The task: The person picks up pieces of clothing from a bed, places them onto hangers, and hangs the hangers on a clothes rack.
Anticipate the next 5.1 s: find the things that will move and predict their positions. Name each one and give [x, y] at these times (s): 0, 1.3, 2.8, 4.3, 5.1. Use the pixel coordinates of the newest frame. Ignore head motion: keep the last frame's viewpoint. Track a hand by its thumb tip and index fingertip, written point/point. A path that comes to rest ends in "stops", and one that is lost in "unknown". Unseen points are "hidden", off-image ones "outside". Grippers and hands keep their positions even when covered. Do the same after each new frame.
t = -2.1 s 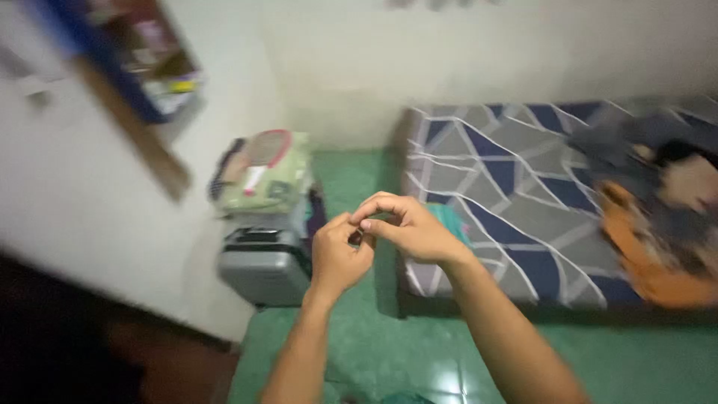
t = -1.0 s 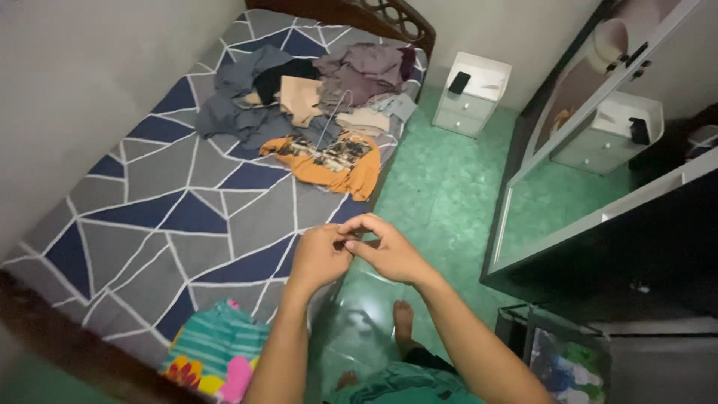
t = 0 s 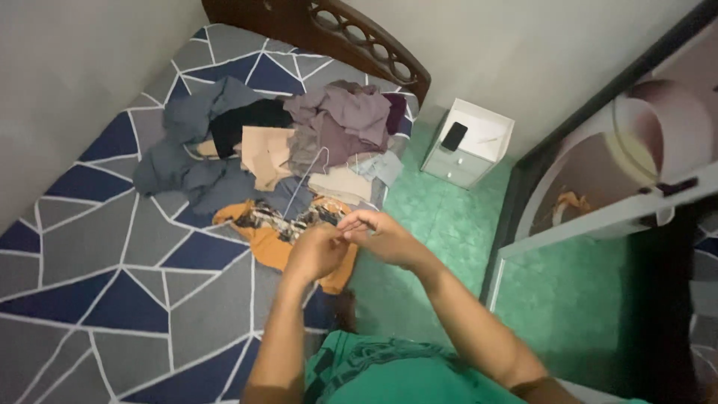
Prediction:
light mauve cloth: [337, 110] [335, 106] [350, 106] [603, 125] [558, 120]
left hand: [348, 242]/[345, 240] [367, 153]/[359, 154] [296, 45]/[311, 42] [637, 70]/[652, 90] [608, 47]/[627, 68]
right hand: [345, 235]/[339, 230] [373, 109]/[376, 92] [357, 10]/[343, 15] [677, 139]/[701, 86] [642, 111]/[663, 83]

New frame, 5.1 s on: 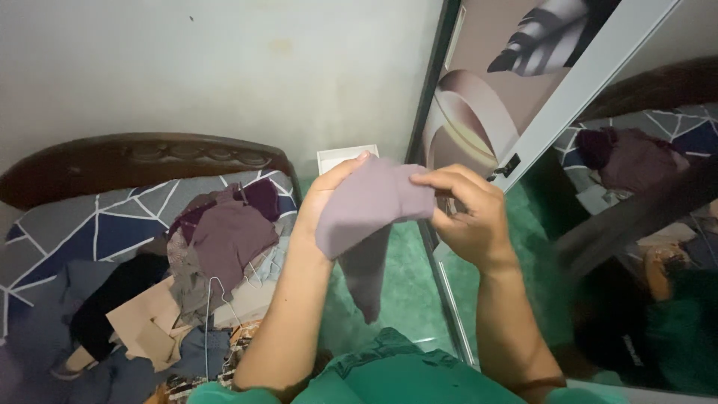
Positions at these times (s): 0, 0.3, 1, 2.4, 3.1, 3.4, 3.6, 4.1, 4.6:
light mauve cloth: [370, 211] [362, 204] [347, 194] [351, 198] [366, 214] [365, 217] [367, 220] [371, 223] [377, 223]
left hand: [358, 152]/[385, 163] [356, 151]/[383, 163] [334, 153]/[352, 156] [305, 184]/[292, 167] [343, 209]/[332, 188] [345, 206]/[335, 185] [341, 199]/[353, 180] [336, 218]/[392, 208] [346, 214]/[386, 208]
right hand: [419, 199]/[416, 175] [402, 204]/[405, 188] [372, 188]/[374, 170] [384, 174]/[369, 153] [383, 190]/[378, 171] [383, 201]/[396, 180] [405, 194]/[404, 182] [399, 193]/[410, 170] [421, 172]/[412, 163]

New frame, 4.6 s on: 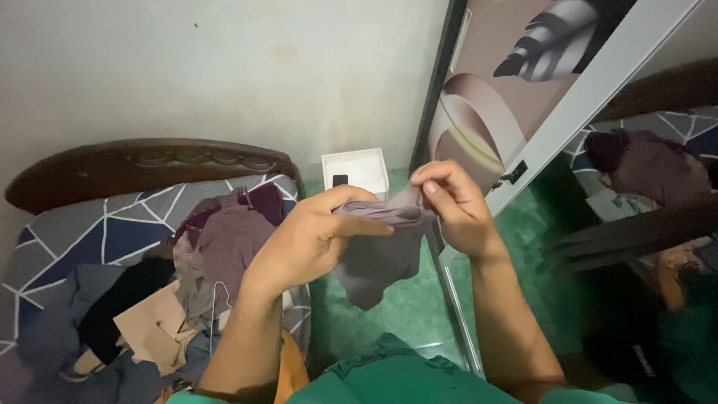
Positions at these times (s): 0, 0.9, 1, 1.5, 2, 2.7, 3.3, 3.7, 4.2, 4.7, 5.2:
light mauve cloth: [379, 241] [386, 237] [386, 239] [387, 233] [342, 181] [368, 246] [344, 249] [345, 250] [336, 223] [389, 203] [412, 213]
left hand: [347, 233]/[388, 229] [353, 227]/[385, 207] [350, 234]/[393, 235] [348, 228]/[398, 217] [297, 126]/[342, 84] [331, 167]/[335, 163] [323, 246]/[334, 239] [325, 220]/[325, 217] [323, 216]/[312, 182] [368, 193]/[342, 135] [394, 182]/[397, 153]
right hand: [425, 189]/[415, 179] [414, 200]/[408, 187] [415, 198]/[407, 182] [416, 184]/[408, 158] [383, 256]/[361, 246] [412, 201]/[380, 196] [355, 224]/[335, 221] [362, 210]/[342, 215] [367, 206]/[360, 195] [406, 168]/[422, 145] [440, 170]/[446, 144]

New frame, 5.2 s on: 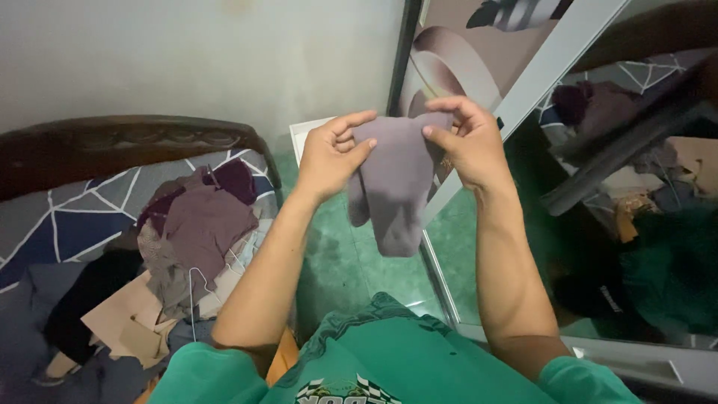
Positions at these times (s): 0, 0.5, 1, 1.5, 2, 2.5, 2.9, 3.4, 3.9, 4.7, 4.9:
light mauve cloth: [395, 180] [367, 208] [376, 224] [366, 210] [397, 219] [427, 216] [425, 185] [435, 209] [401, 242] [324, 259] [315, 257]
left hand: [373, 147]/[374, 115] [354, 196]/[352, 171] [347, 215]/[346, 201] [341, 194]/[345, 182] [350, 218]/[408, 203] [386, 186]/[442, 161] [369, 134]/[418, 100] [386, 145]/[419, 126] [357, 179]/[368, 176] [294, 232]/[271, 192] [280, 229]/[265, 201]
right hand: [422, 130]/[426, 101] [395, 182]/[392, 177] [396, 201]/[392, 188] [401, 182]/[400, 175] [424, 180]/[422, 173] [417, 184]/[402, 184] [432, 219]/[415, 206] [445, 227]/[427, 202] [408, 209]/[388, 196] [312, 225]/[291, 238] [331, 204]/[307, 215]

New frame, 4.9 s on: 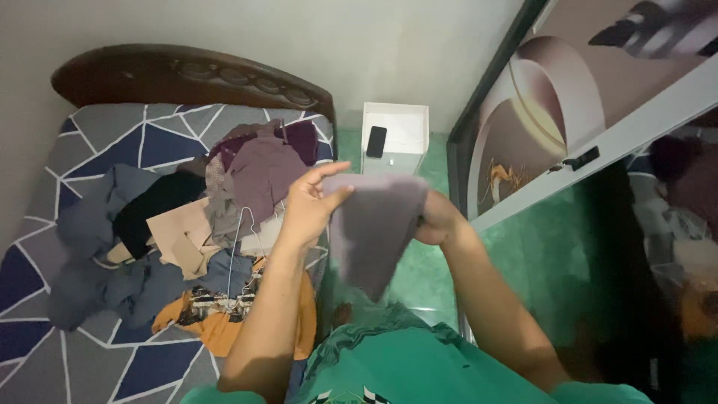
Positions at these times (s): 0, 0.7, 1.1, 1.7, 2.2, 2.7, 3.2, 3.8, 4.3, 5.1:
light mauve cloth: [375, 227] [369, 213] [376, 211] [334, 230] [283, 249] [183, 261] [91, 269] [76, 242] [70, 256] [78, 194]
left hand: [352, 191]/[348, 161] [351, 189]/[339, 156] [354, 206]/[350, 187] [319, 218]/[305, 216] [239, 241]/[226, 246] [110, 249]/[112, 254] [3, 266]/[9, 271] outside outside [67, 240]/[64, 238]
right hand: [402, 183]/[376, 186] [394, 192]/[393, 171] [396, 185]/[395, 172] [353, 178]/[349, 170] [290, 199]/[288, 191] [207, 193]/[201, 189] [203, 232]/[212, 243] [186, 217]/[173, 188] [178, 230]/[152, 221] [39, 118]/outside

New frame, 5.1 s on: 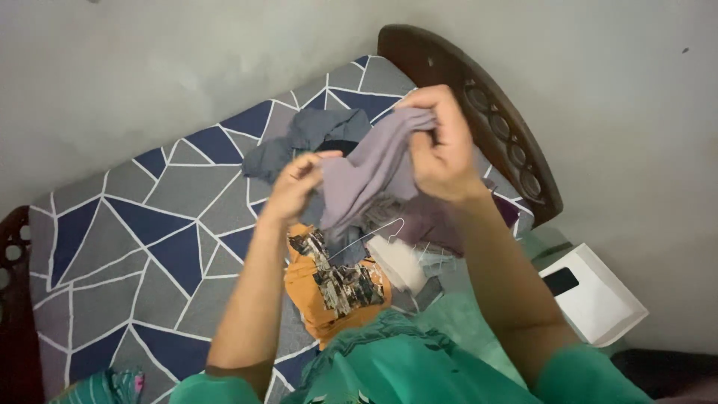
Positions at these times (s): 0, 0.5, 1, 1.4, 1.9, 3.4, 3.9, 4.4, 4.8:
light mauve cloth: [370, 168] [373, 205] [376, 192] [364, 233] [345, 202] [270, 249] [315, 246] [294, 261] [283, 255]
white wire hanger: [366, 237] [366, 237] [366, 237] [366, 237] [366, 237] [366, 237] [366, 237] [360, 257] hidden
left hand: [325, 173]/[326, 170] [368, 211]/[375, 195] [375, 220]/[393, 211] [331, 182]/[349, 171] [313, 165]/[336, 153] [209, 236]/[238, 217] [273, 238]/[295, 230] [244, 245]/[269, 236] [218, 207]/[256, 200]
right hand: [421, 126]/[407, 106] [329, 147]/[319, 136] [348, 101]/[346, 84] [372, 139]/[371, 146] [393, 179]/[378, 129] [379, 235]/[378, 229] [368, 276]/[366, 274] [367, 265]/[365, 263] [361, 192]/[362, 197]

